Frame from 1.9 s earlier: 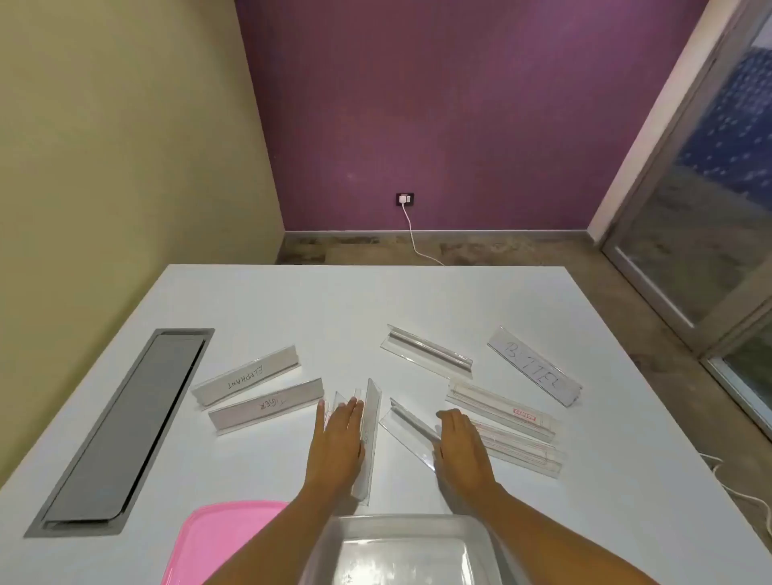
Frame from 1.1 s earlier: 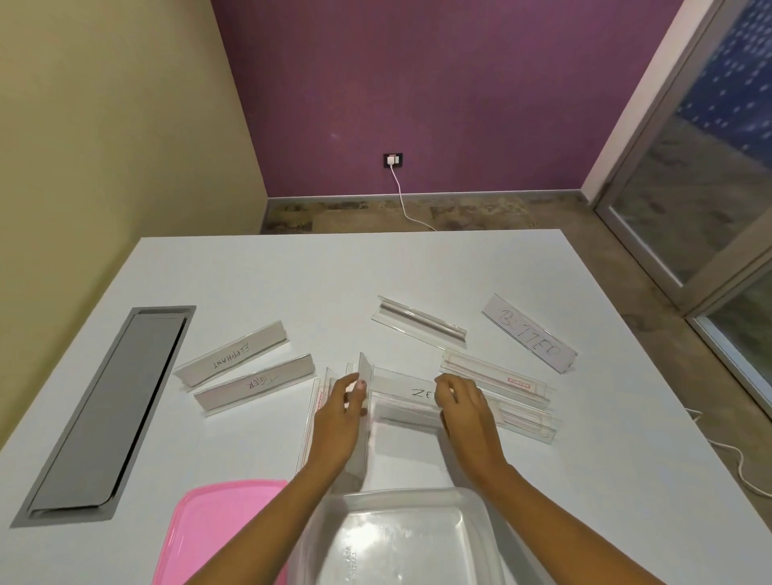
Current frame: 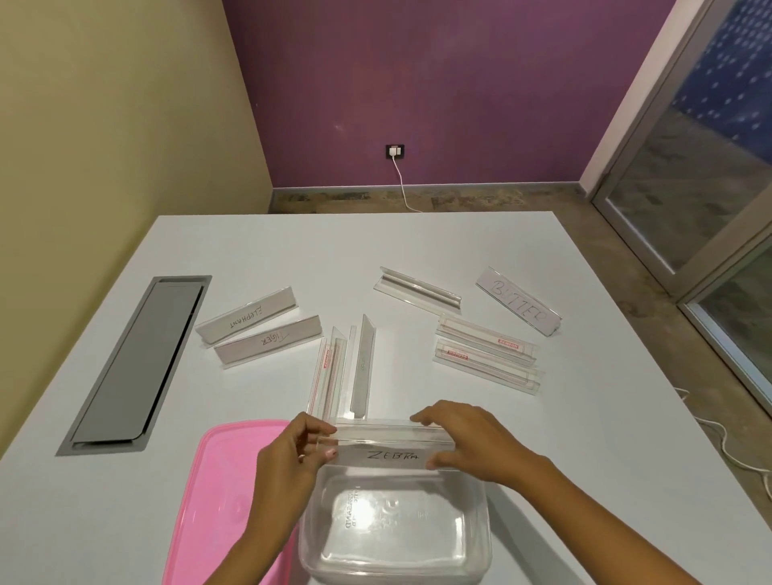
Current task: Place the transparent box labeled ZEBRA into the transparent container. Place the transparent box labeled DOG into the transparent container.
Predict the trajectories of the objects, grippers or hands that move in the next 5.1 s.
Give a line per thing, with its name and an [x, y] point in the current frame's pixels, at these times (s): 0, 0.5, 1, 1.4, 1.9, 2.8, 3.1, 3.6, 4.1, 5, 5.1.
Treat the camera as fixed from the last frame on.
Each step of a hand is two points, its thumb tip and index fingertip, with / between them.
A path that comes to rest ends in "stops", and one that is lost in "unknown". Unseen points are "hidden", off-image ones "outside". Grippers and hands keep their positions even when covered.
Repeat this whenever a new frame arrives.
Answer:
transparent box labeled ZEBRA: [386, 446] [382, 483] [386, 469] [387, 460] [386, 456] [390, 457] [390, 457] [390, 457] [390, 457] hidden hidden
transparent box labeled DOG: [361, 368] [361, 368] [361, 368] [361, 368] [361, 368] [373, 337] [368, 330] [373, 379] [390, 438] [393, 454] [395, 455]
left hand: [330, 455]/[335, 434] [333, 478]/[340, 450] [333, 530]/[343, 503] [322, 515]/[346, 484] [337, 450]/[347, 453] [356, 380]/[356, 373] [343, 324]/[349, 338] [346, 377]/[350, 380] [354, 464]/[343, 399] [350, 452]/[365, 429] [350, 452]/[365, 429]
right hand: [424, 458]/[411, 411] [419, 498]/[407, 451] [429, 465]/[412, 433] [425, 450]/[419, 440] [397, 376]/[392, 379] [412, 341]/[405, 338] [419, 333]/[405, 327] [406, 410]/[400, 347] [432, 461]/[415, 416] [415, 439]/[410, 422] [414, 412]/[416, 403]

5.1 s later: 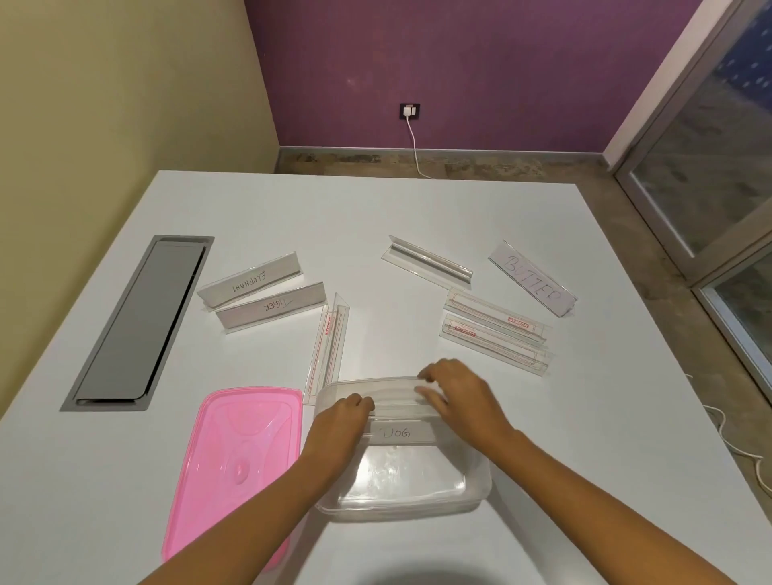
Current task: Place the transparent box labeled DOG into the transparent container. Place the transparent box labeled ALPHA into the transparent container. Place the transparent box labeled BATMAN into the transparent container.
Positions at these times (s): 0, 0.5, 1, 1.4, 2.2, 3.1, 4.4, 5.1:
transparent box labeled ALPHA: [495, 345] [488, 340] [485, 340] [429, 370] [398, 423] [398, 423] [402, 423] hidden
transparent box labeled BATMAN: [495, 316] [495, 316] [495, 316] [495, 316] [495, 316] [495, 316] [461, 331] [399, 418]
left hand: [351, 423]/[368, 402] [356, 421]/[369, 401] [369, 412]/[378, 389] [369, 390]/[354, 314] [349, 463]/[351, 424] [357, 450]/[362, 425] [371, 389]/[378, 363] [350, 437]/[365, 394]
right hand: [419, 388]/[421, 379] [511, 344]/[506, 337] [478, 344]/[498, 319] [442, 380]/[434, 355] [415, 423]/[400, 400] [447, 352]/[435, 347] [466, 362]/[470, 330] [432, 435]/[414, 393]

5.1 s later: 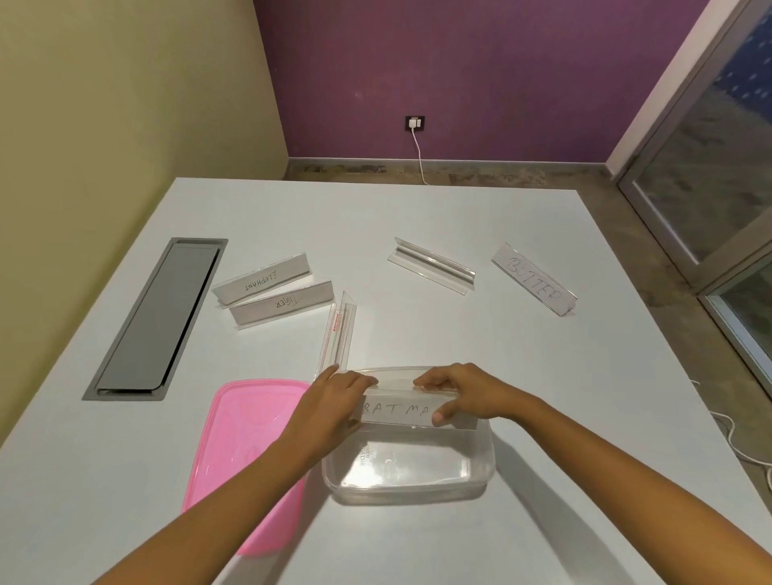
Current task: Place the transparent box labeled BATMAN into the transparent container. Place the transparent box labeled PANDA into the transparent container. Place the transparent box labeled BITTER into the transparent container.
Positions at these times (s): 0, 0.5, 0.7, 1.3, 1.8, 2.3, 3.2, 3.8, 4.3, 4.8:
transparent box labeled PANDA: [337, 341] [337, 341] [337, 341] [337, 339] [339, 335] [369, 336] [410, 400] [408, 410] stops
left hand: [357, 424]/[372, 383] [350, 429]/[369, 405] [348, 441]/[369, 413] [329, 349]/[321, 357] [312, 347]/[326, 352] [333, 313]/[350, 327] [377, 408]/[382, 373] [367, 406]/[374, 383] [383, 408]/[379, 384] [384, 404]/[380, 383]
right hand: [436, 422]/[419, 384] [437, 420]/[416, 389] [436, 415]/[415, 386] [422, 390]/[417, 379] [423, 385]/[414, 375] [401, 360]/[399, 283] [442, 421]/[431, 382] [443, 416]/[427, 383] [479, 328]/[475, 316] [540, 301]/[544, 280]

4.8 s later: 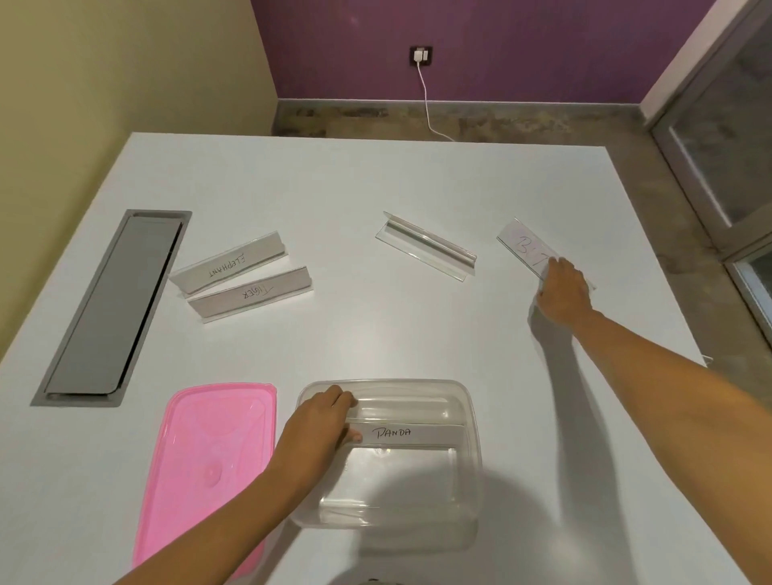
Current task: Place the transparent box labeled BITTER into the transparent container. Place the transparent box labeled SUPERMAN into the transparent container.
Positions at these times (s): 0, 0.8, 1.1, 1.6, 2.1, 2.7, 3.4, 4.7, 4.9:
transparent box labeled BITTER: [540, 256] [530, 276] [523, 294] [496, 288] [393, 465] [384, 488] stops
left hand: [359, 424]/[356, 398] [353, 436]/[352, 411] [356, 431]/[353, 406] [364, 430]/[364, 388] [350, 467]/[367, 404] [321, 477]/[361, 453] [335, 469]/[350, 463] [367, 436]/[379, 399] [377, 413]/[378, 377]
right hand: [550, 294]/[558, 268] [533, 323]/[565, 301] [526, 336]/[558, 313] [506, 344]/[524, 312] [454, 479]/[437, 420] [439, 493]/[417, 450] [444, 427]/[420, 427] [481, 267]/[472, 275] [470, 274]/[466, 288]

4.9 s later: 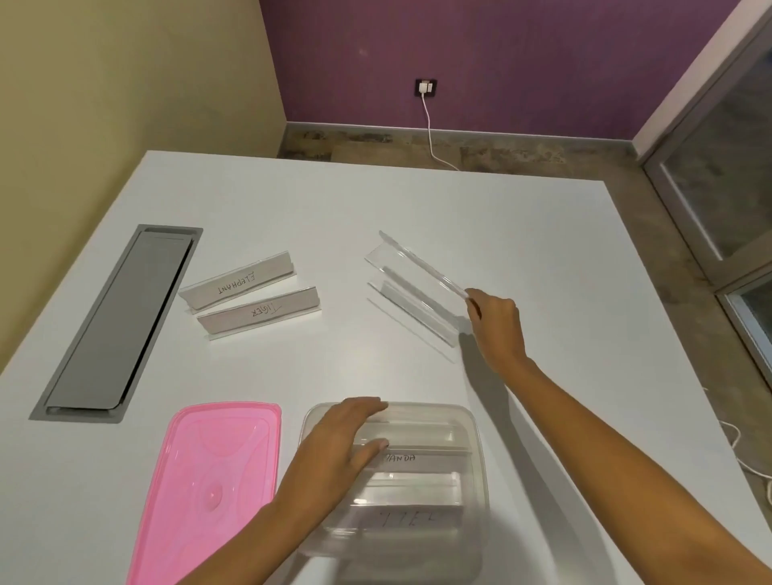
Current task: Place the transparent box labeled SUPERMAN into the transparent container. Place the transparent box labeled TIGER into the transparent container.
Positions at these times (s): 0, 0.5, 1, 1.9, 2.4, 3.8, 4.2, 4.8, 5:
transparent box labeled SUPERMAN: [425, 277] [371, 364] [366, 435] [384, 513] [386, 522] stops
transparent box labeled TIGER: [259, 311] [259, 311] [259, 311] [259, 311] [259, 311] [281, 313] [305, 315] [357, 390] [386, 451]
left hand: [387, 437]/[390, 400] [357, 369]/[365, 385] [352, 446]/[365, 452] [325, 498]/[335, 488] [334, 497]/[339, 496] [267, 329]/[261, 332] [300, 325]/[322, 323] [337, 385]/[283, 338] [334, 450]/[310, 369]
right hand: [479, 300]/[474, 313] [454, 390]/[447, 361] [413, 497]/[412, 418] [440, 530]/[426, 483] [446, 493]/[424, 484] [392, 402]/[392, 392] [364, 380]/[369, 362] [374, 435]/[385, 384] [410, 483]/[404, 427]

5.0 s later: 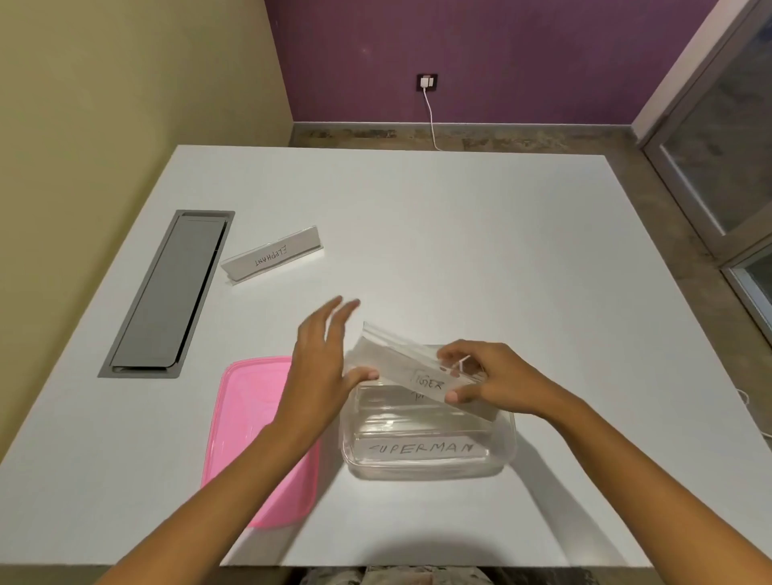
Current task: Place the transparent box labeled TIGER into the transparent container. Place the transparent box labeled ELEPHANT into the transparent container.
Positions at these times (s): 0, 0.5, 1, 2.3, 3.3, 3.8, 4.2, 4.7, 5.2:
transparent box labeled TIGER: [422, 376] [426, 439] [421, 447] [425, 449] [425, 449] [425, 449] [425, 449] hidden hidden
transparent box labeled ELEPHANT: [271, 255] [271, 255] [271, 255] [278, 253] [347, 252] [417, 303] [417, 382] [426, 437] [422, 443]
left hand: [379, 372]/[355, 304] [388, 457]/[378, 407] [370, 441]/[372, 410] [261, 274]/[250, 261] [348, 295]/[351, 288] [419, 348]/[414, 330] [392, 381]/[378, 305] [376, 453]/[385, 422] [389, 441]/[391, 410]
right hand: [445, 399]/[436, 356] [458, 453]/[436, 405] [455, 447]/[430, 407] [419, 336]/[408, 342] [414, 332]/[410, 312] [417, 332]/[418, 311] [444, 407]/[434, 361] [453, 442]/[430, 407] [458, 443]/[433, 411]

